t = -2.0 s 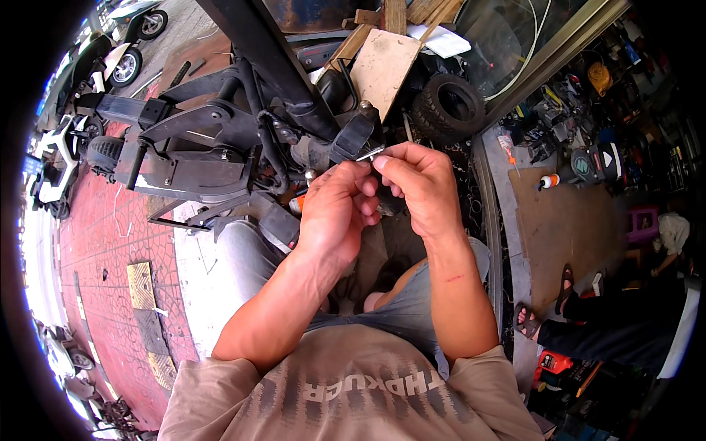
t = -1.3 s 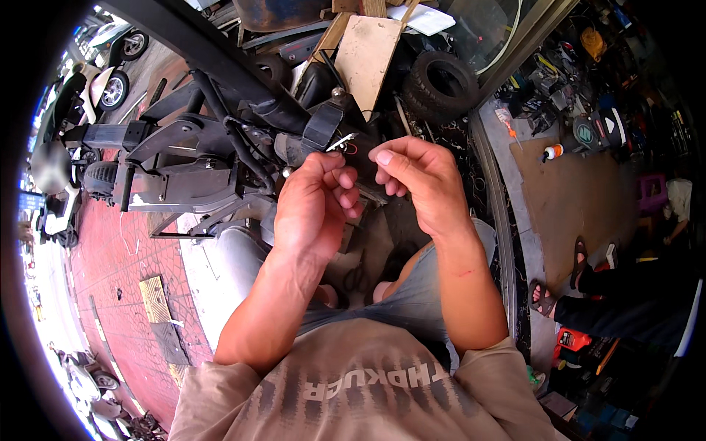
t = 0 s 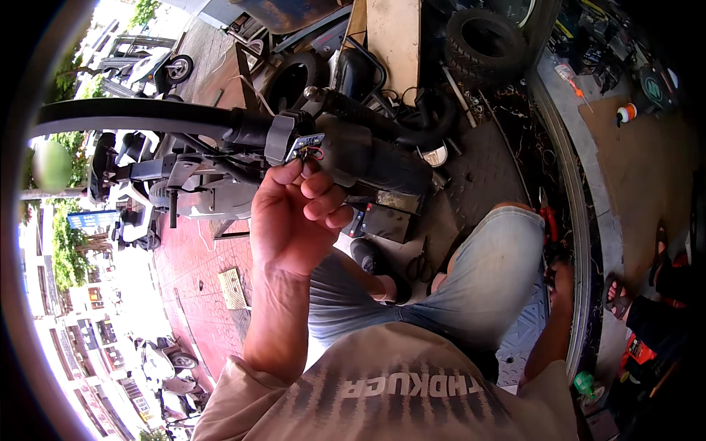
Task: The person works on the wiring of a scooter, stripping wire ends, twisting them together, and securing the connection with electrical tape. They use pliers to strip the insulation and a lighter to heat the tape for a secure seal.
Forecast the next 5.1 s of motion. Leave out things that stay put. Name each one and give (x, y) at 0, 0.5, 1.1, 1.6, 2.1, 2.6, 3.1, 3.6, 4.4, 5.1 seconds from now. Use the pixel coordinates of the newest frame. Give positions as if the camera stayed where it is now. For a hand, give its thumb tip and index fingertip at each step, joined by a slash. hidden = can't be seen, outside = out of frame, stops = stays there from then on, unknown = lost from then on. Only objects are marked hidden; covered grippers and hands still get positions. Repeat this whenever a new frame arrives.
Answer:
green-handled needle-nose pliers: (549, 278) (501, 171) (386, 157) (379, 149) (373, 150) stops
small circuit board with red and black wires: (306, 146) (312, 143) (317, 134) stops
left hand: (285, 163)/(304, 158) (293, 158)/(308, 164) (304, 148)/(313, 157) (305, 149)/(313, 157) (304, 149)/(313, 159) (303, 150)/(312, 156) (305, 151)/(313, 158) (303, 150)/(310, 159) (304, 150)/(312, 158) (305, 150)/(321, 150)
right hand: (555, 261)/(556, 250) (497, 206)/(474, 164) (414, 179)/(404, 151) (417, 170)/(406, 135) (415, 165)/(407, 142) (415, 169)/(409, 143) (415, 172)/(408, 139) (411, 172)/(405, 147) (418, 178)/(418, 161) (418, 172)/(411, 151)

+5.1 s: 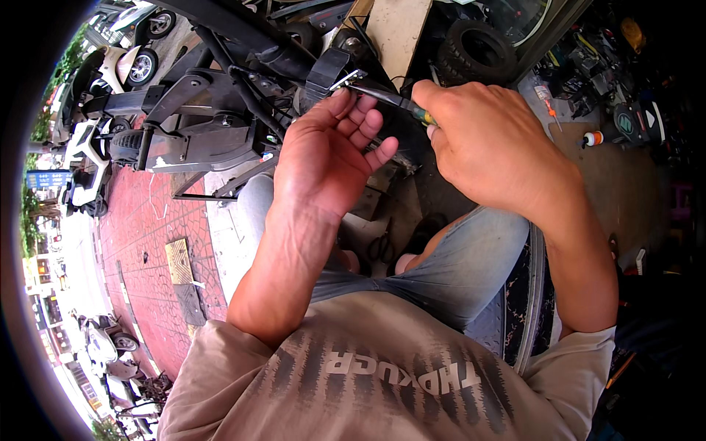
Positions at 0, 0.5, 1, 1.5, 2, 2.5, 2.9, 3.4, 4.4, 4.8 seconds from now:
green-handled needle-nose pliers: (407, 105) (421, 122) (419, 124) (418, 122) (419, 126) (418, 121) (421, 122) (392, 56) (379, 80) (385, 85)
left hand: (333, 95)/(351, 97) (335, 101)/(349, 99) (342, 93)/(354, 96) (345, 98)/(355, 99) (344, 97)/(351, 101) (339, 100)/(349, 101) (335, 97)/(349, 99) (336, 98)/(351, 102) (349, 98)/(360, 96) (349, 98)/(361, 99)
right hand: (445, 132)/(438, 116) (441, 142)/(438, 128) (431, 142)/(430, 125) (434, 138)/(427, 116) (434, 140)/(427, 120) (432, 138)/(436, 126) (437, 139)/(436, 123) (373, 81)/(380, 50) (373, 90)/(372, 64) (379, 93)/(373, 71)

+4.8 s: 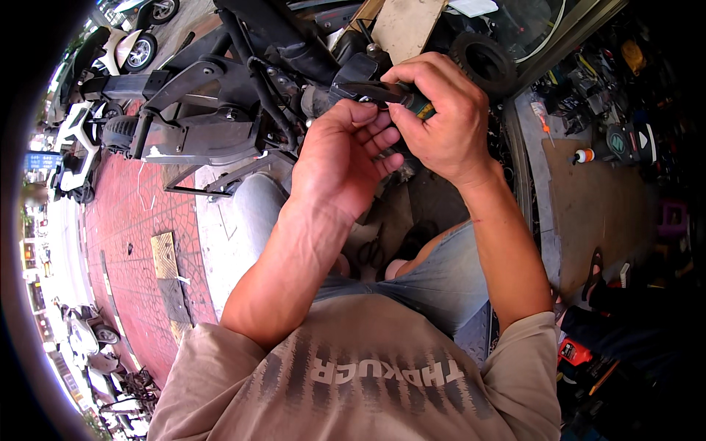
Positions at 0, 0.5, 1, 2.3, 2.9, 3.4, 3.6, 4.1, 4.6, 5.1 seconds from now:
green-handled needle-nose pliers: (402, 95) (402, 72) (430, 91) (489, 243) hidden hidden hidden hidden hidden hidden
blue lighter: hidden hidden hidden hidden hidden hidden hidden (542, 164) (443, 124) (419, 107)
left hand: (363, 104)/(375, 105) (365, 104)/(372, 107) (367, 104)/(379, 109) (339, 104)/(363, 109) (355, 235)/(348, 244) (350, 248)/(345, 259) (355, 243)/(350, 252) (373, 235)/(367, 239) stops
right hand: (394, 102)/(393, 80) (386, 81)/(395, 63) (399, 101)/(396, 107) (485, 238)/(490, 243) (446, 266)/(449, 268) (425, 250)/(428, 253) (453, 225)/(452, 228) (551, 165)/(549, 151) (417, 125)/(437, 108) (403, 115)/(415, 86)

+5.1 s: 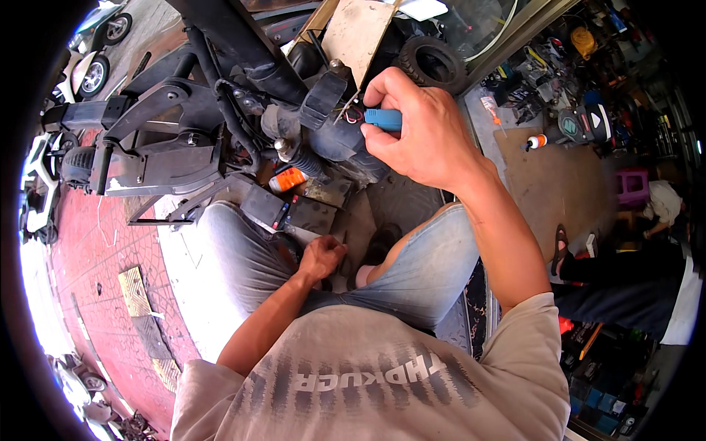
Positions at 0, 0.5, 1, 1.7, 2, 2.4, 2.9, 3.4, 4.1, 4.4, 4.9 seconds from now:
blue lighter: (384, 119) (390, 116) (394, 118) (394, 117) (404, 116) (381, 113) (376, 109) (413, 119) (397, 110) (395, 111) hidden
left hand: (344, 247)/(339, 251) (346, 247)/(340, 252) (347, 248)/(340, 251) (346, 248)/(340, 251) (354, 247)/(347, 249) (356, 246)/(351, 248) (361, 247)/(355, 250) (358, 249)/(353, 251) (351, 250)/(346, 253) (350, 252)/(344, 255) (326, 249)/(323, 252)
right hand: (369, 128)/(379, 99) (372, 129)/(380, 94) (374, 128)/(386, 87) (375, 130)/(385, 88) (398, 126)/(407, 100) (395, 110)/(385, 94) (391, 110)/(379, 88) (404, 130)/(417, 103) (391, 121)/(402, 94) (381, 124)/(397, 97) (461, 193)/(469, 193)

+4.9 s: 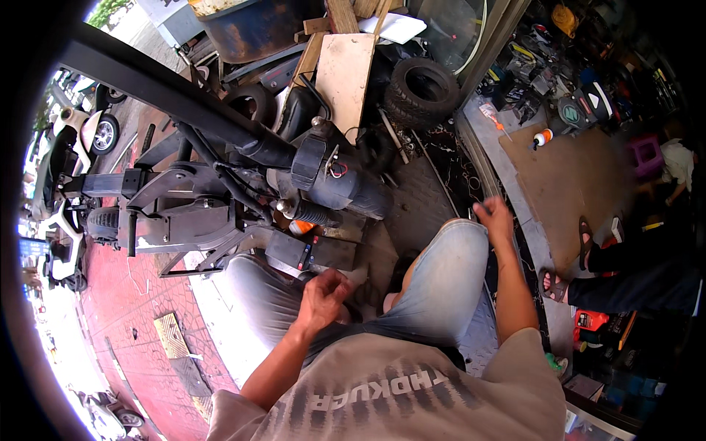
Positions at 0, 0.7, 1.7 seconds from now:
left hand: (347, 284)/(346, 287) (186, 214)/(184, 201) (230, 164)/(155, 129)
right hand: (478, 206)/(486, 205) (417, 165)/(426, 143) (312, 183)/(325, 156)

